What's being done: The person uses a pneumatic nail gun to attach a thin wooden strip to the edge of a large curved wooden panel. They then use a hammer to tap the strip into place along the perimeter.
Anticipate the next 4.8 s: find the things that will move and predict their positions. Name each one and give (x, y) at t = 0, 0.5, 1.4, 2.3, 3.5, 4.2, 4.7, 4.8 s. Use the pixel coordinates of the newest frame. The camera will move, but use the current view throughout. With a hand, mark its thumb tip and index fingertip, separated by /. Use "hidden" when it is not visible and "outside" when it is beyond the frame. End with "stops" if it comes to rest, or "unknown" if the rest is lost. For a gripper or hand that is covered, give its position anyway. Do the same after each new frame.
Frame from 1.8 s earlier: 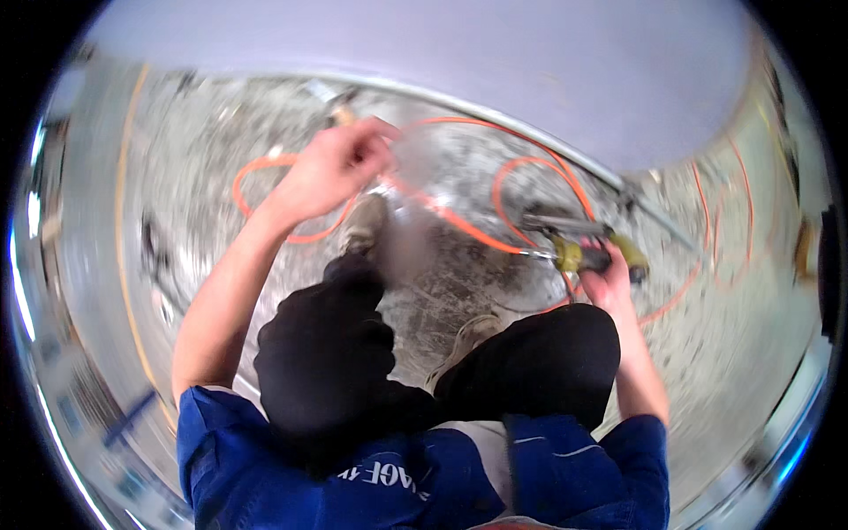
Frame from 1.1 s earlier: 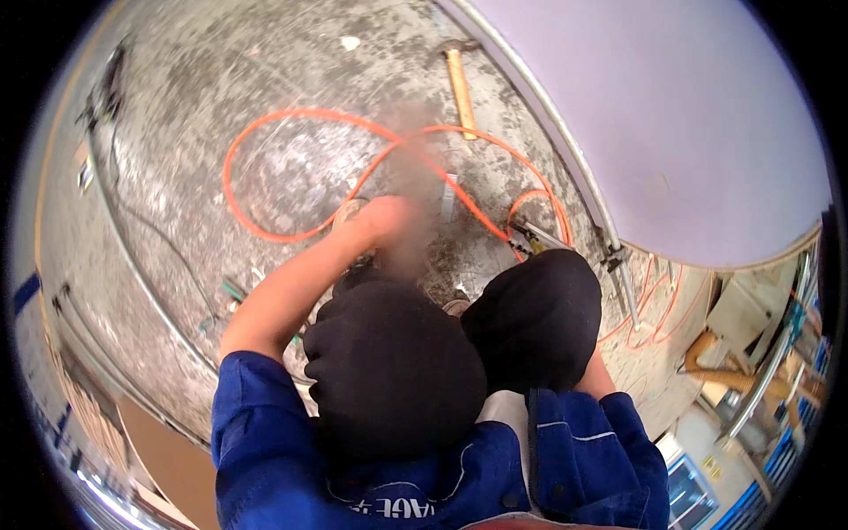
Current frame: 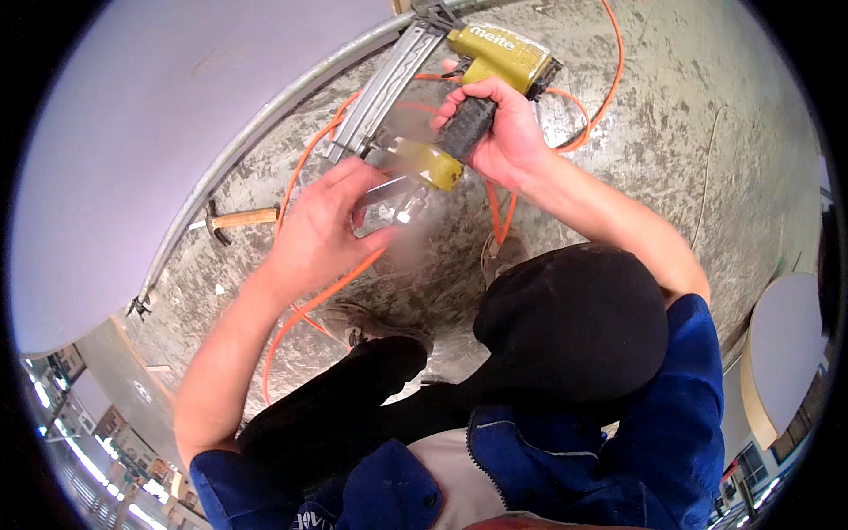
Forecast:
yellow-green pneumatic nail gun: (457, 93) (485, 109) (463, 115) (460, 118) (488, 94) outside hidden hidden
silver strip of nails: (382, 191) (376, 181) (394, 81) (415, 52) hidden hidden hidden hidden
left hand: (394, 225)/(385, 192) (367, 228)/(370, 174) (375, 65)/(400, 73) (387, 96)/(391, 69) (309, 142)/(340, 151) outside unknown
right hand: (472, 85)/(451, 76) (497, 109)/(464, 83) (466, 119)/(438, 96) (463, 119)/(435, 94) (506, 85)/(484, 65) outside unknown

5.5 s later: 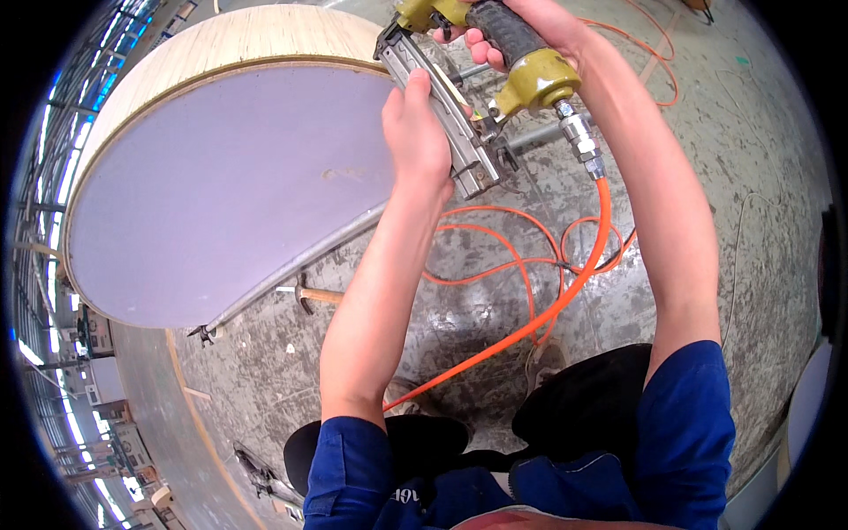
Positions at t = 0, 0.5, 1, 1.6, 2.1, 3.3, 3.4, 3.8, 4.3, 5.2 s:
yellow-green pneumatic nail gun: (477, 60) (475, 58) (480, 56) (485, 62) (493, 67) (499, 75) (500, 76) (502, 80) (507, 82) (511, 88)
left hand: (412, 72)/(441, 80) (417, 74)/(443, 79) (423, 74)/(449, 79) (430, 79)/(453, 83) (440, 83)/(463, 84) (447, 84)/(475, 94) (448, 85)/(476, 94) (451, 90)/(478, 98) (461, 93)/(485, 101) (465, 98)/(490, 112)
right hand: outside/(446, 32) outside/(454, 30) outside/(466, 29) (471, 3)/(467, 37) (480, 11)/(474, 41) (490, 23)/(480, 48) (491, 23)/(481, 49) (493, 30)/(483, 58) (502, 35)/(483, 62) (503, 46)/(490, 77)

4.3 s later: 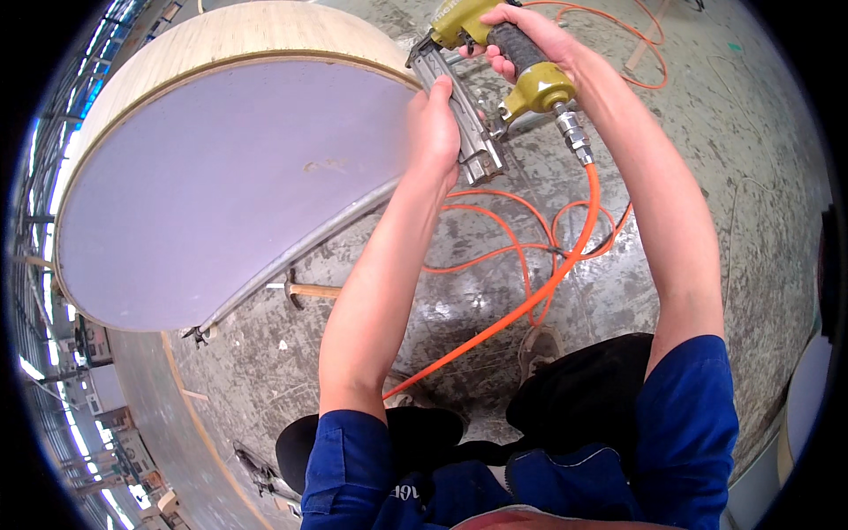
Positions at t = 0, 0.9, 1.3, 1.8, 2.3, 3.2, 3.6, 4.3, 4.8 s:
yellow-green pneumatic nail gun: (488, 66) (492, 73) (491, 75) (510, 87) (542, 82) (620, 189) (630, 219) stops
left hand: (440, 79)/(465, 87) (445, 84)/(471, 97) (445, 86)/(470, 100) (462, 84)/(472, 99) (473, 81)/(459, 65) (464, 293)/(461, 290) (475, 294)/(468, 297) (482, 297)/(473, 298) (472, 305)/(463, 302)
right hand: (481, 18)/(462, 47) (482, 30)/(470, 62) (483, 33)/(471, 64) (516, 59)/(499, 74) (560, 76)/(524, 61) (616, 175)/(615, 181) (626, 211)/(623, 217) stops

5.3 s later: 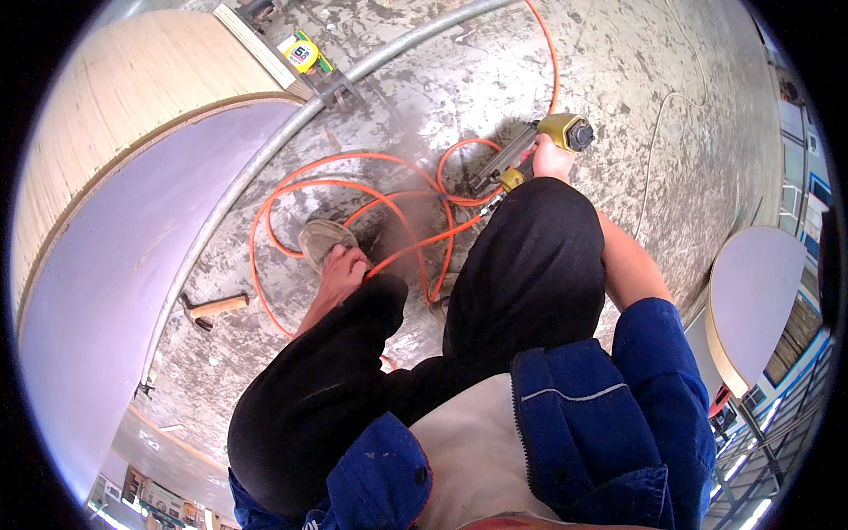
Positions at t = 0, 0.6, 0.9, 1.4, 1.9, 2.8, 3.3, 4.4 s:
left hand: (360, 261)/(362, 261) (377, 261)/(361, 266) stops

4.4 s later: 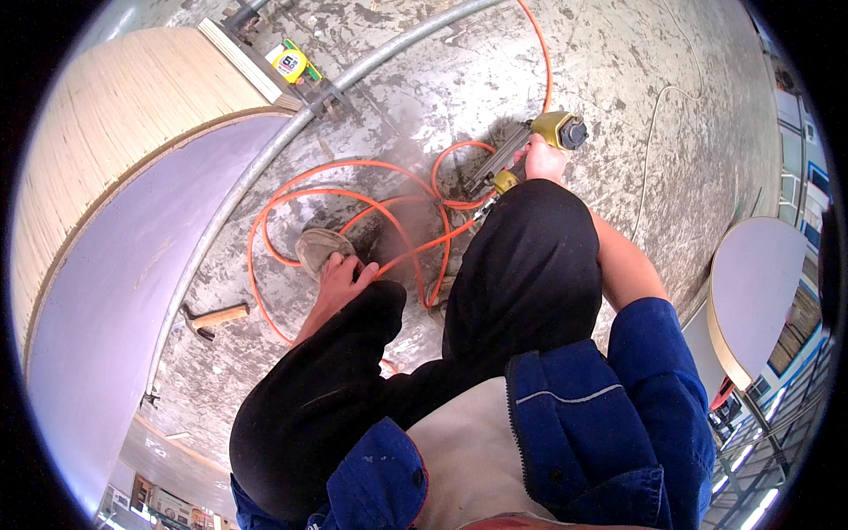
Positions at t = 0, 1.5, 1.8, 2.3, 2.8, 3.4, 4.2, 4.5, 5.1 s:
yellow-green pneumatic nail gun: (530, 148) (376, 93) (349, 88) (345, 83) (341, 78) (347, 79) (350, 75) (359, 74) (358, 74)
left hand: (375, 270)/(358, 274) (296, 115)/(320, 90) (275, 126)/(302, 107) (264, 122)/(298, 104) (272, 122)/(297, 106) (271, 117)/(305, 111) (282, 111)/(313, 109) (292, 109)/(321, 102) (294, 107)/(320, 106)
right hand: (531, 135)/(526, 146) (357, 56)/(341, 79) (324, 54)/(317, 83) (318, 39)/(316, 71) (315, 33)/(318, 67) (318, 38)/(320, 69) (330, 38)/(330, 67) (339, 37)/(337, 67) (338, 41)/(336, 68)

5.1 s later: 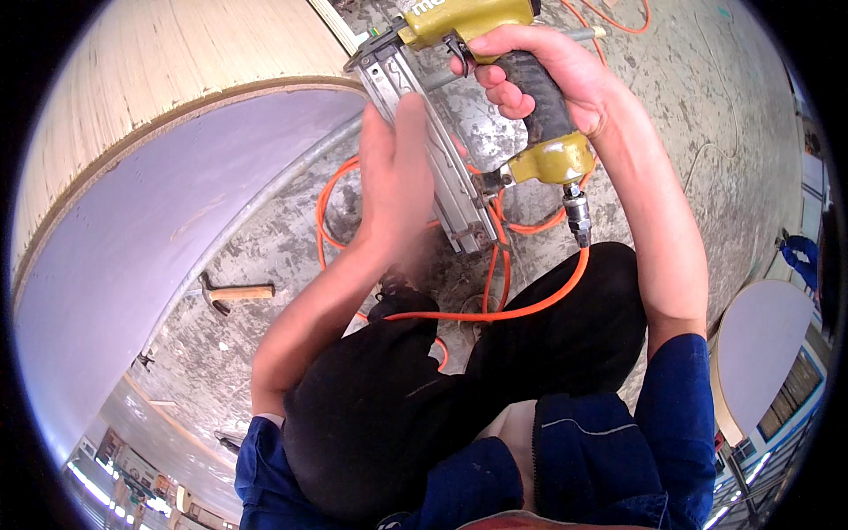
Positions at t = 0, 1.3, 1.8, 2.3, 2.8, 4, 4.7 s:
left hand: (406, 93)/(426, 100) (408, 92)/(426, 97) (410, 93)/(427, 99) (401, 101)/(412, 112) stops
right hand: (471, 43)/(455, 67) (471, 49)/(455, 71) (471, 51)/(455, 73) (465, 56)/(449, 77) (460, 55)/(456, 73) stops

